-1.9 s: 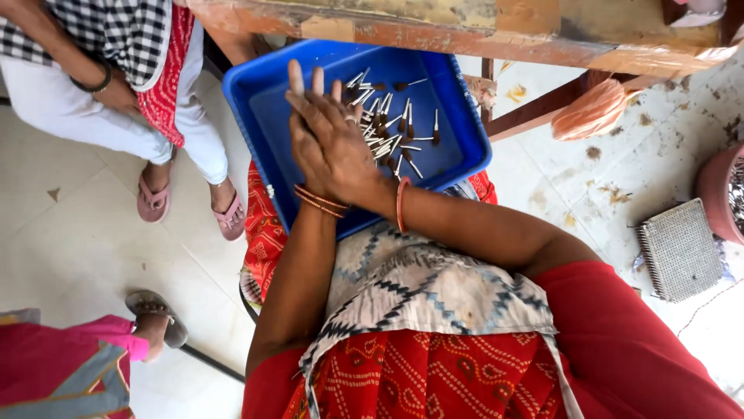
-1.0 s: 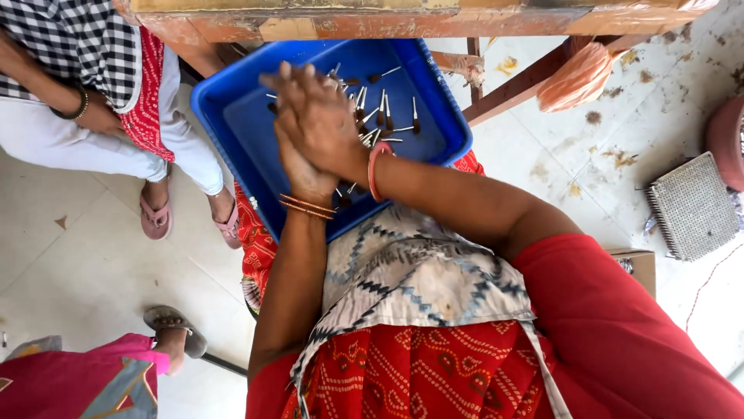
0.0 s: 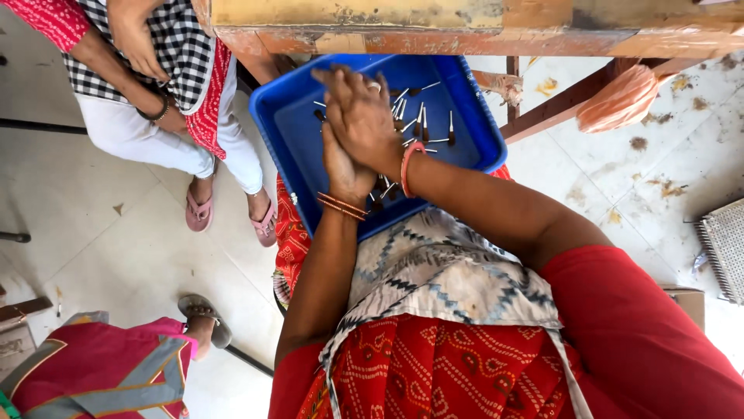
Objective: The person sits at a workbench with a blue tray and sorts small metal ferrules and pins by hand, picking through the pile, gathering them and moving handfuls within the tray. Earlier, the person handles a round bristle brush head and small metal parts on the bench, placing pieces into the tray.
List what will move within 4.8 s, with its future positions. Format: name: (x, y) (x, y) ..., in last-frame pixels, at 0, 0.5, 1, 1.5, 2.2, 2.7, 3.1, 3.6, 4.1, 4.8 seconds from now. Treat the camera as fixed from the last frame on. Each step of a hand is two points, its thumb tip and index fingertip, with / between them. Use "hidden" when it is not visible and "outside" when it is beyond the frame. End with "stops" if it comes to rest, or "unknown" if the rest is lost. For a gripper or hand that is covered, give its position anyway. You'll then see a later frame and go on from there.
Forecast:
bunch of metal-ferrule brush tips: hidden hidden hidden hidden hidden (349, 154) (352, 151) (355, 147) (358, 143) (362, 146)
left hand: (322, 118)/(345, 88) (315, 115)/(318, 79) (332, 114)/(361, 90) (300, 113)/(312, 75) (316, 112)/(324, 80) (329, 118)/(341, 87) (330, 121)/(353, 90) (317, 130)/(327, 88) (329, 114)/(355, 88) (336, 120)/(361, 104)
right hand: (328, 108)/(317, 73) (325, 110)/(325, 71) (333, 93)/(328, 59) (315, 129)/(308, 85) (313, 139)/(308, 102) (331, 104)/(326, 75) (325, 120)/(321, 89) (323, 139)/(318, 102) (333, 83)/(327, 57) (340, 72)/(333, 59)

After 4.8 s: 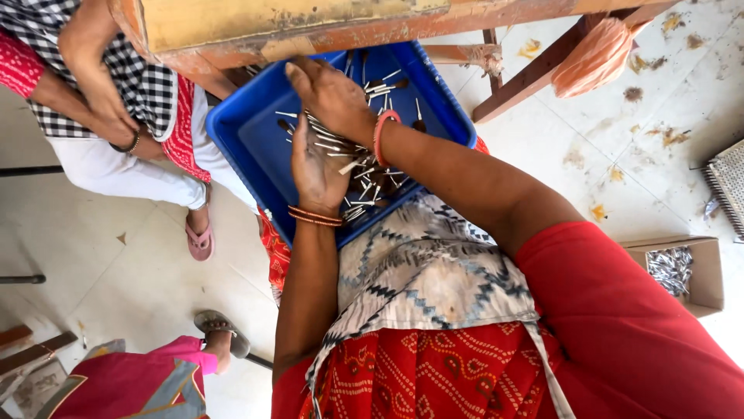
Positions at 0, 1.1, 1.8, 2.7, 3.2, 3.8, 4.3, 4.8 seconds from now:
bunch of metal-ferrule brush tips: (330, 140) (311, 123) (294, 130) (301, 137) hidden hidden hidden hidden
bunch of metal-ferrule brush tips: outside outside outside outside outside outside (370, 35) (269, 103)
left hand: (297, 116)/(323, 95) (323, 108)/(323, 93) (309, 118)/(288, 84) (313, 144)/(292, 100) outside (387, 9)/outside (363, 33)/(383, 5) (286, 95)/(285, 92)
right hand: (293, 65)/(287, 51) (334, 46)/(285, 74) (304, 132)/(290, 124) (307, 109)/(311, 94) (299, 140)/(292, 112) (301, 142)/(291, 117) (302, 141)/(297, 121) (332, 90)/(316, 75)

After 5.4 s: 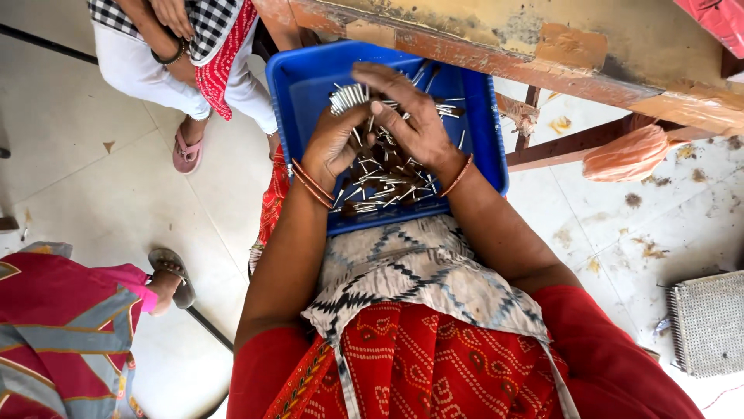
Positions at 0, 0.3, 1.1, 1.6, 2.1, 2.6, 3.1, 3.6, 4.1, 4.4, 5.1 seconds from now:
bunch of metal-ferrule brush tips: (352, 105) (315, 97) (346, 91) (380, 107) (373, 122) (372, 115) (376, 127) hidden hidden hidden hidden
left hand: (370, 105)/(367, 92) (327, 78)/(321, 71) (359, 85)/(360, 74) (398, 116)/(399, 107) (398, 126)/(400, 116) (396, 119)/(399, 106) (399, 118)/(399, 104) (399, 98)/(408, 92) (361, 99)/(378, 69) (354, 95)/(374, 63) (356, 97)/(369, 63)
right hand: (374, 107)/(360, 81) (349, 127)/(356, 110) (374, 105)/(375, 94) (369, 156)/(374, 85) (373, 165)/(355, 110) (369, 168)/(350, 101) (371, 163)/(348, 118) (406, 80)/(387, 76) (369, 138)/(360, 105) (360, 134)/(358, 99) (357, 141)/(351, 105)

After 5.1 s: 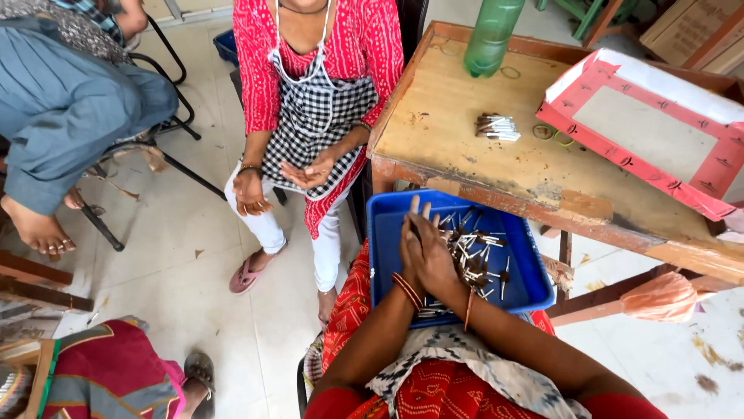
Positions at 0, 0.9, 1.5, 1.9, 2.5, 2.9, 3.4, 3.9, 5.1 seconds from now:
left hand: (412, 216)/(425, 197) (433, 217)/(453, 207) (434, 219)/(452, 208) (428, 225)/(450, 219) (428, 223)/(444, 211) (431, 221)/(451, 213) (419, 214)/(437, 199) (433, 221)/(450, 208) (428, 219)/(446, 205)
right hand: (412, 237)/(411, 212) (441, 210)/(435, 201) (440, 200)/(432, 184) (437, 217)/(431, 199) (430, 217)/(426, 198) (438, 205)/(436, 191) (425, 225)/(421, 207) (434, 216)/(429, 200) (438, 229)/(440, 217)

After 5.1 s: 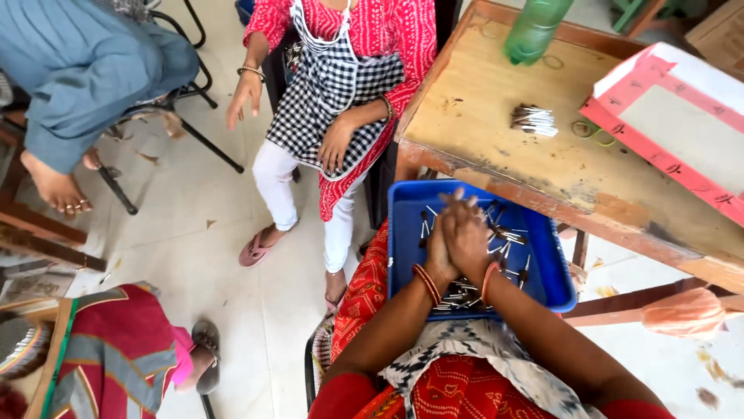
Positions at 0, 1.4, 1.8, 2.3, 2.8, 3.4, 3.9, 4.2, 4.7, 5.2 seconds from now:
right hand: (453, 220)/(456, 208) (450, 216)/(451, 192) (437, 225)/(437, 201) (457, 202)/(453, 183) (454, 209)/(456, 187) (461, 195)/(462, 173) (438, 222)/(448, 195) (445, 216)/(451, 190) (441, 206)/(448, 180) (456, 204)/(462, 181)

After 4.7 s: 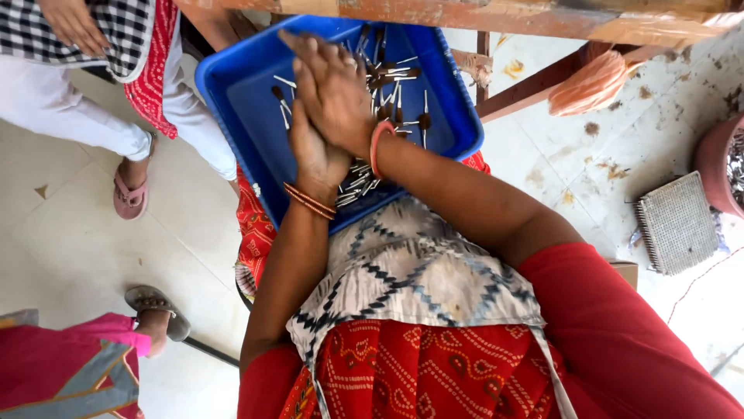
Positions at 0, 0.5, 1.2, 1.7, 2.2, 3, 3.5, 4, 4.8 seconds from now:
bunch of metal-ferrule brush tips: hidden hidden hidden hidden (332, 125) (349, 98) (338, 90) (332, 102) (345, 113)
left hand: (294, 96)/(313, 64) (297, 74)/(324, 42) (297, 81)/(323, 49) (303, 85)/(328, 57) (303, 78)/(335, 50) (318, 83)/(350, 68) (354, 90)/(336, 74) (349, 94)/(347, 81) (334, 109)/(336, 62)
right hand: (295, 90)/(286, 43) (312, 79)/(304, 37) (308, 87)/(307, 42) (308, 96)/(298, 51) (317, 66)/(311, 31) (341, 25)/(321, 52) (377, 18)/(309, 42) (397, 23)/(310, 51) (412, 19)/(322, 44)

